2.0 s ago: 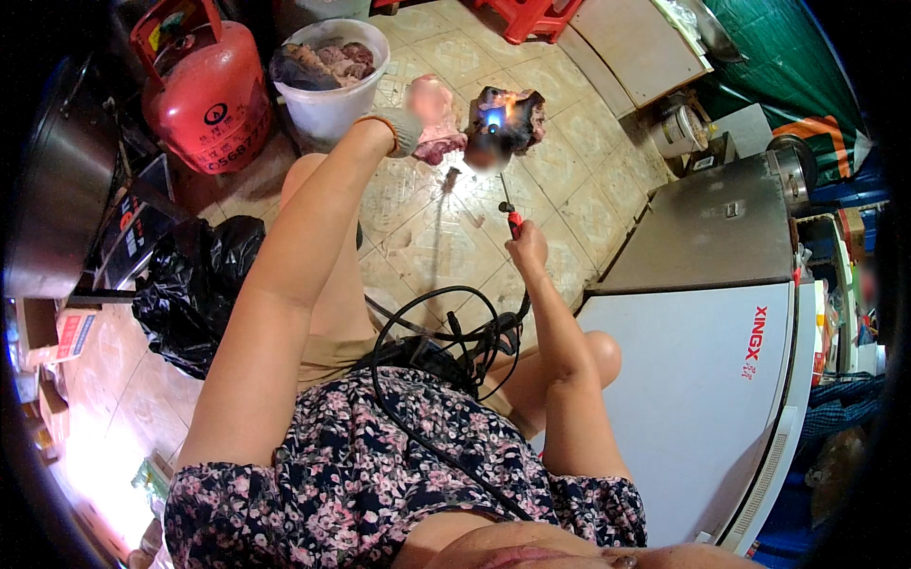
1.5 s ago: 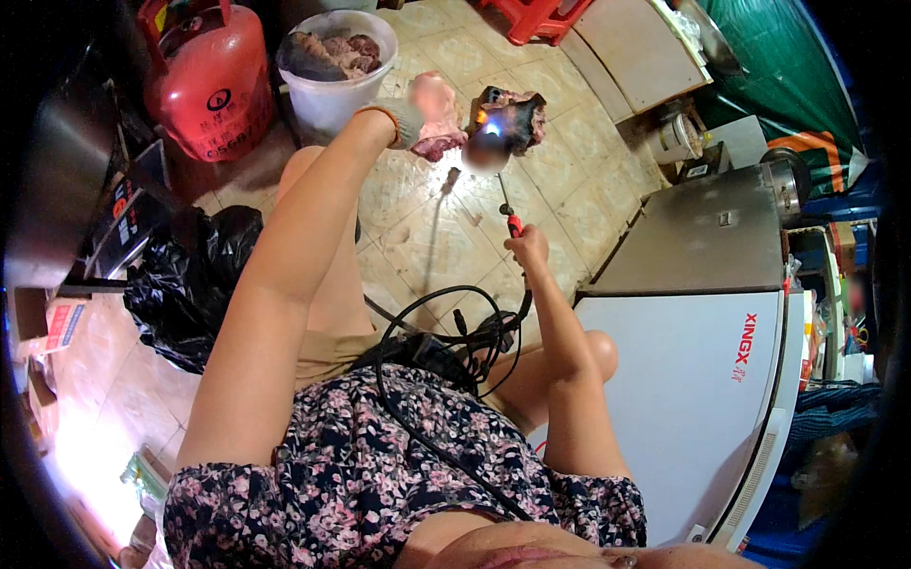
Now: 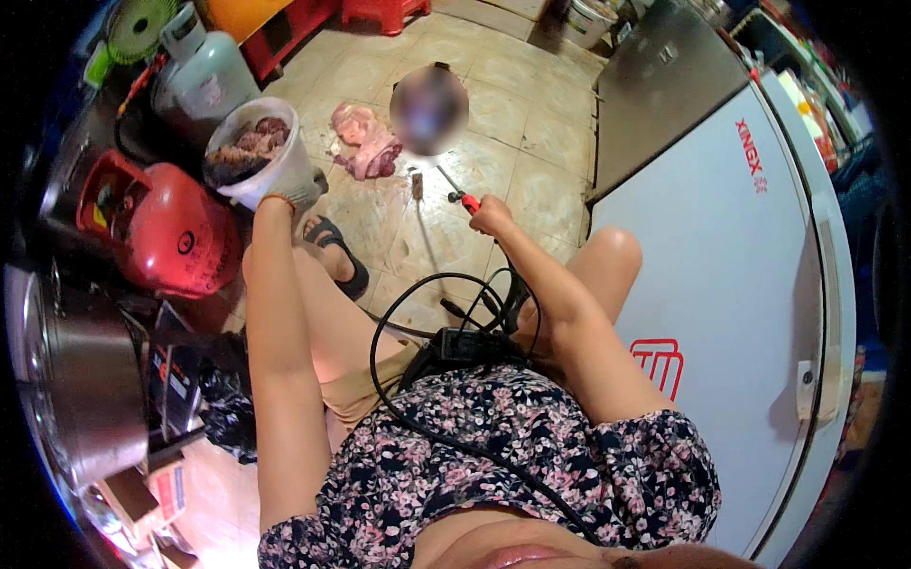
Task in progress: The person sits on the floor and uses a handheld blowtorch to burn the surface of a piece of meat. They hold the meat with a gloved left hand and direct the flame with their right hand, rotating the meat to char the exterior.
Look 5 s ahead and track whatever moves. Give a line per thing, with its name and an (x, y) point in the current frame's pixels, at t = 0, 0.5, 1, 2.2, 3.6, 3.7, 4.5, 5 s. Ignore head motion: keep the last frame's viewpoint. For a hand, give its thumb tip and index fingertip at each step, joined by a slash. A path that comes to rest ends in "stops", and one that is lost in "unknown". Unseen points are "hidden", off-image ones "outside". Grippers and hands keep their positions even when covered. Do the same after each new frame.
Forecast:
left hand: (313, 181)/(318, 176) (264, 176)/(260, 169) (232, 201)/(213, 189) (230, 203)/(220, 199) (233, 203)/(224, 200) stops
right hand: (475, 225)/(480, 219) (470, 211)/(470, 205) stops

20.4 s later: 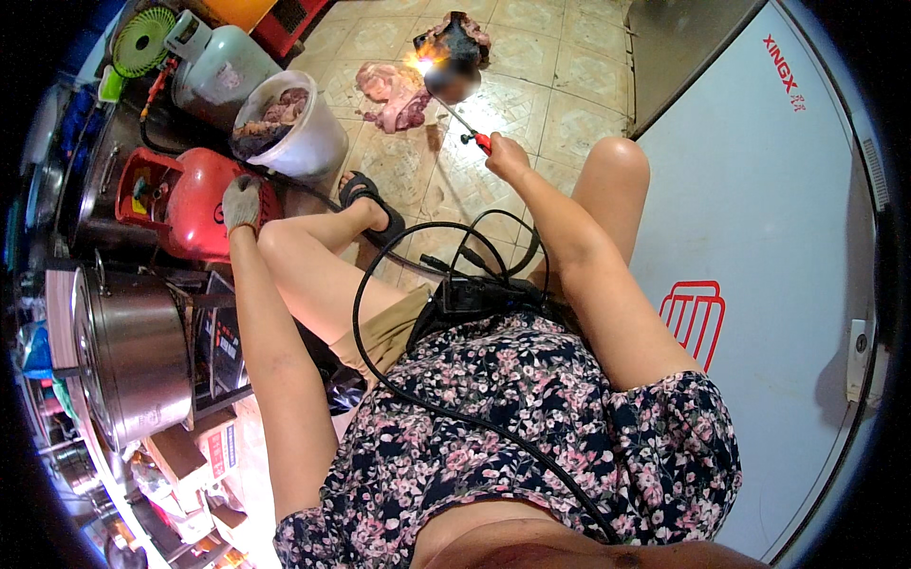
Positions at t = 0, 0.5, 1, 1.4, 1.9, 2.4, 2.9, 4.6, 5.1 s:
red-handled blowtorch: (477, 137) (474, 136) (475, 136) (479, 132) (483, 131) (489, 131) stops
right hand: (494, 155)/(495, 147) (493, 156)/(492, 145) (493, 156)/(492, 146) (496, 153)/(497, 144) (499, 151)/(500, 144) (503, 149)/(505, 143) stops

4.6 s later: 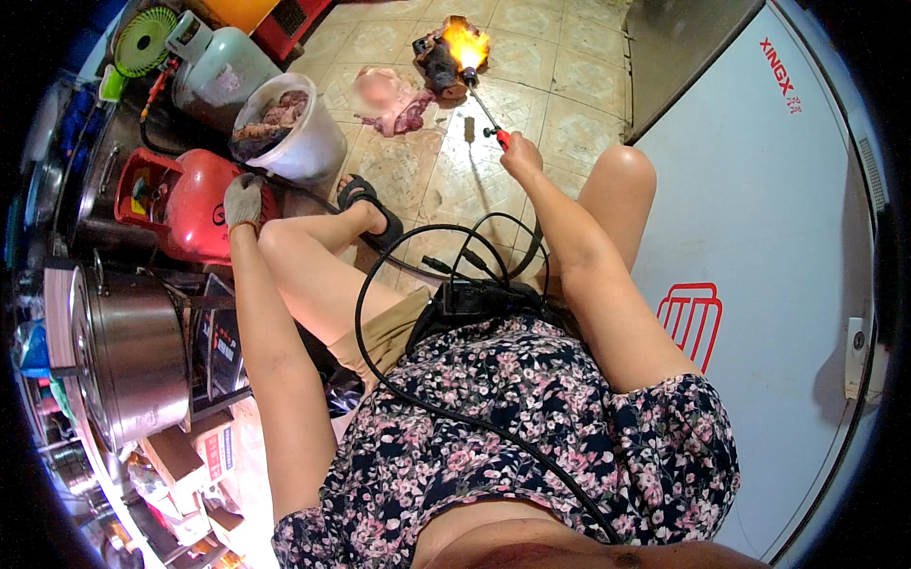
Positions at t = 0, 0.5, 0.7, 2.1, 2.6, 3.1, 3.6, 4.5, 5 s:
red-handled blowtorch: (498, 131) (495, 132) (493, 133) (482, 133) (479, 139) (484, 143) (511, 130) (532, 173) (526, 151)
charred piece of meat: (450, 58) (450, 58) (450, 58) (450, 58) (450, 58) (450, 58) (450, 58) (481, 87) (466, 53)
left hand: (254, 178)/(253, 175) (257, 177)/(252, 175) (255, 178)/(254, 176) (255, 177)/(253, 176) (254, 178)/(253, 176) (257, 173)/(253, 173) (323, 120)/(315, 117) (478, 127)/(473, 128) (456, 70)/(446, 77)
right hand: (511, 153)/(514, 145) (508, 153)/(511, 145) (506, 153)/(509, 146) (498, 155)/(500, 146) (495, 159)/(497, 151) (499, 161)/(500, 153) (520, 158)/(528, 148) (536, 203)/(546, 184) (526, 181)/(541, 162)

